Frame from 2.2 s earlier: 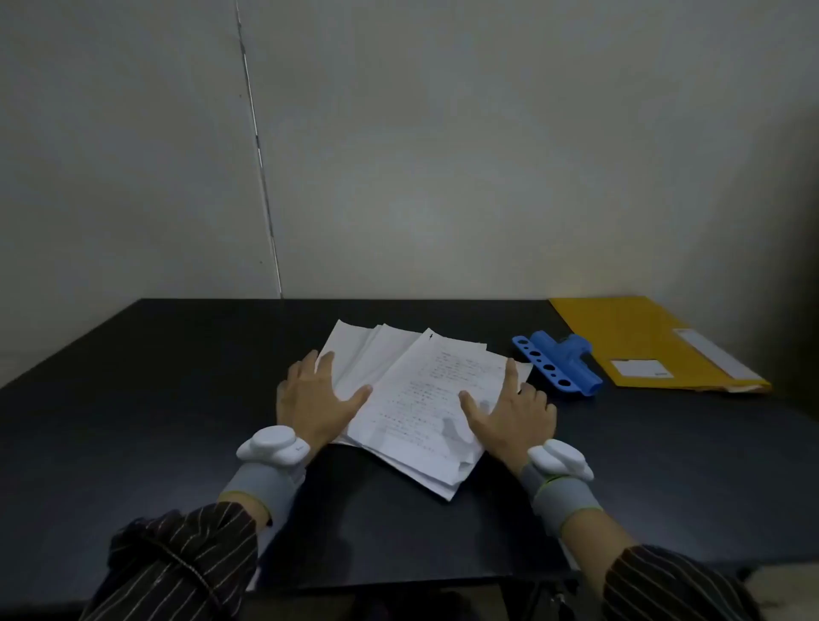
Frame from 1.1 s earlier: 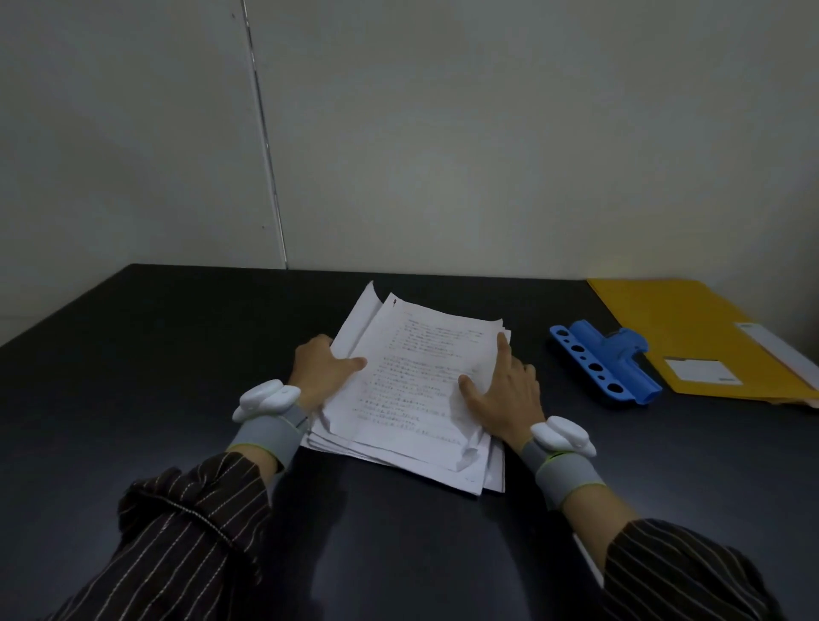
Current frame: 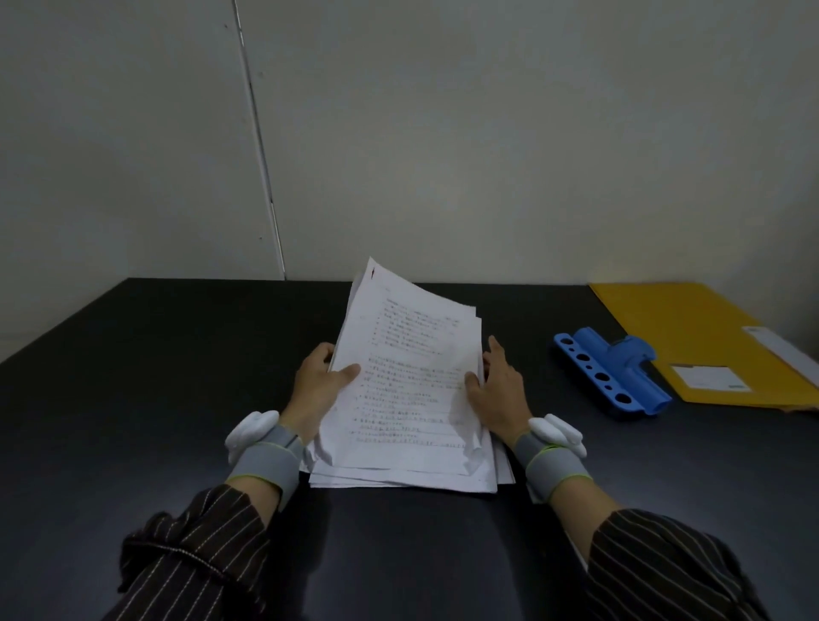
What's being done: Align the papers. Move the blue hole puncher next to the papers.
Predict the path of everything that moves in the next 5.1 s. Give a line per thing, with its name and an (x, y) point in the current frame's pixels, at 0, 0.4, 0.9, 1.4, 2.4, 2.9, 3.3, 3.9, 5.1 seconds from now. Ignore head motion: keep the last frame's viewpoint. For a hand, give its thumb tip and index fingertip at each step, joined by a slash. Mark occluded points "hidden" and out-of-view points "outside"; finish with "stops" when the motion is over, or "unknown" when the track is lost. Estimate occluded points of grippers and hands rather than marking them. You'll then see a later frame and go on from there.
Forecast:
stack of white printed papers: (409, 384) (420, 353) (433, 303) (443, 292) (421, 298) (346, 327) (298, 374) (279, 394) (263, 385)
left hand: (356, 364)/(351, 358) (362, 346)/(356, 337) (369, 303)/(361, 290) (379, 293)/(367, 278) (350, 323)/(351, 311) (265, 345)/(268, 332) (211, 384)/(208, 372) (186, 395)/(184, 386) (267, 378)/(254, 356)
right hand: (467, 374)/(492, 336) (480, 349)/(489, 340) (501, 297)/(501, 289) (506, 294)/(509, 281) (481, 337)/(478, 326) (401, 357)/(396, 343) (357, 391)/(354, 375) (322, 408)/(343, 380) (320, 392)/(346, 367)

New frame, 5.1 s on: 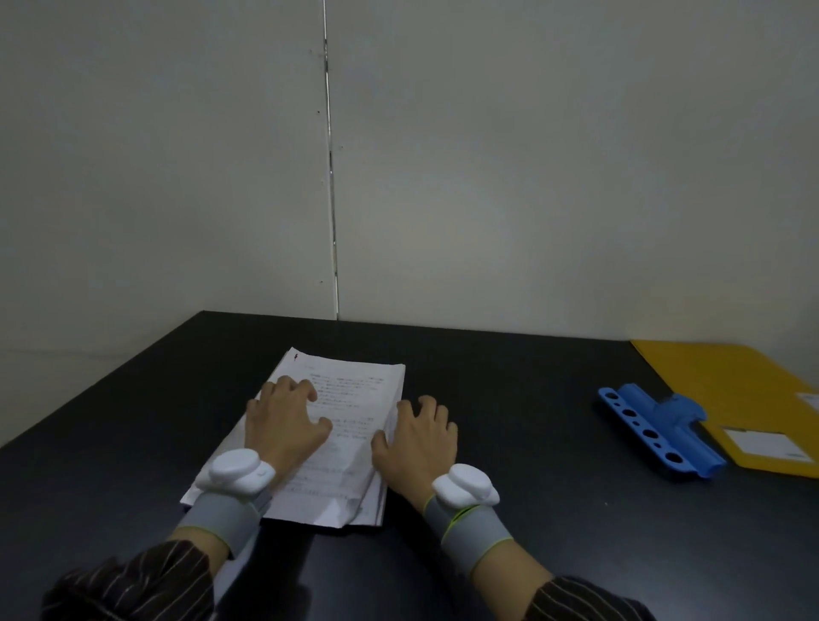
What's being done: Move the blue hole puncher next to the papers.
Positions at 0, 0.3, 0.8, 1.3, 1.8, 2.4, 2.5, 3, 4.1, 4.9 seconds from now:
blue clip-style hole puncher: (662, 429) (662, 429) (662, 429) (662, 429) (662, 429) (662, 429) (661, 424) (665, 422) (594, 416) (467, 421)
left hand: (331, 412)/(320, 390) (385, 412)/(373, 387) (495, 416)/(481, 390) (563, 417)/(544, 393) (613, 421)/(589, 396) (619, 428)/(594, 407) (624, 430)/(598, 410) (629, 427)/(608, 412) (559, 411)/(541, 395) (431, 419)/(420, 400)
right hand: (380, 427)/(402, 406) (421, 418)/(442, 398) (513, 414)/(534, 400) (577, 416)/(600, 405) (630, 413)/(661, 400) (658, 401)/(692, 403) (662, 401)/(692, 407) (676, 397)/(693, 399) (611, 385)/(616, 403) (487, 388)/(492, 406)

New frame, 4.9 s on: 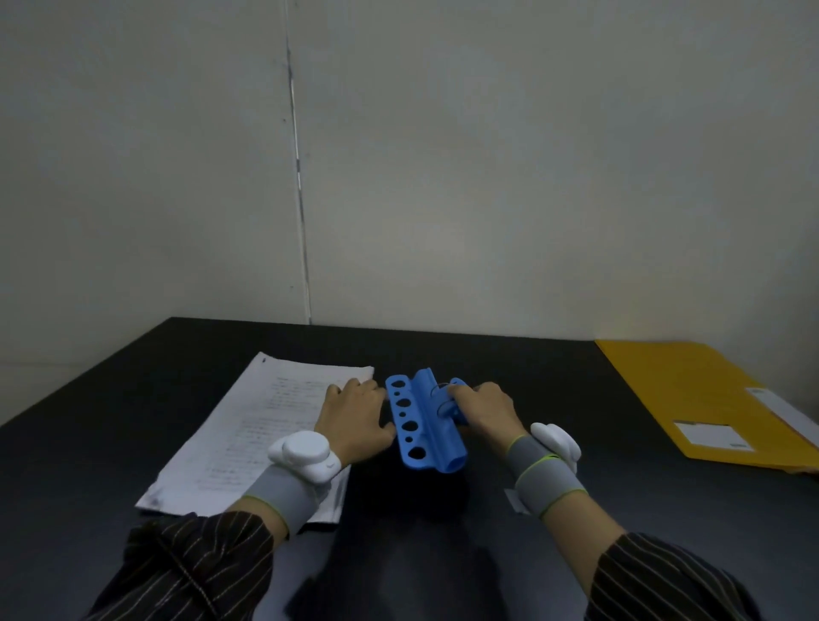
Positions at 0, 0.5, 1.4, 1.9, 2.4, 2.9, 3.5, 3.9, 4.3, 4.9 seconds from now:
stack of white printed papers: (262, 429) (262, 429) (315, 445) (307, 445) (299, 442) (305, 441) (308, 447) (332, 437) (378, 427) (466, 434)
blue clip-style hole puncher: (429, 419) (379, 422) (384, 421) (390, 424) (383, 423) (363, 420) (365, 420) (395, 410) (447, 400) (538, 407)
left hand: (395, 418)/(387, 400) (329, 426)/(315, 406) (246, 423)/(215, 403) (251, 421)/(245, 395) (243, 425)/(244, 388) (254, 428)/(257, 387) (259, 429)/(257, 396) (290, 417)/(283, 385) (342, 408)/(327, 379) (431, 417)/(409, 386)
right hand: (451, 387)/(457, 405) (408, 389)/(422, 403) (416, 391)/(428, 405) (416, 403)/(426, 408) (415, 415)/(421, 414) (384, 414)/(390, 414) (381, 404)/(385, 409) (408, 385)/(412, 400) (459, 371)/(462, 387) (546, 375)/(547, 393)

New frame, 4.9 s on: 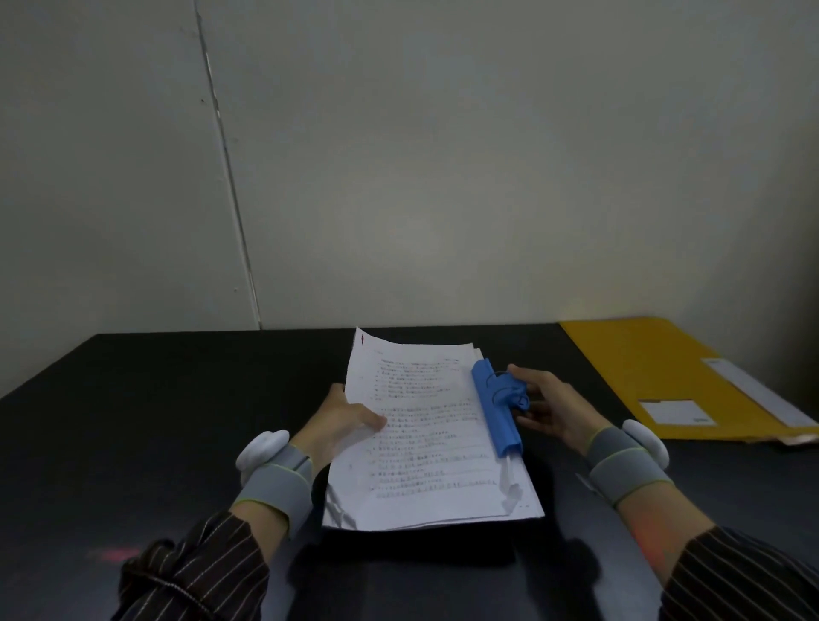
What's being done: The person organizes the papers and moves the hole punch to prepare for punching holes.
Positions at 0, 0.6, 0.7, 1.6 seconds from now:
stack of white printed papers: (429, 435) (461, 445) stops
blue clip-style hole puncher: (499, 403) (528, 411) (530, 412) (537, 421)
left hand: (387, 426)/(363, 392) (418, 429)/(390, 402) (418, 428)/(390, 402) (415, 410)/(395, 372)
right hand: (506, 368)/(508, 385) (532, 376)/(535, 394) (533, 378)/(536, 396) (536, 375)/(550, 388)

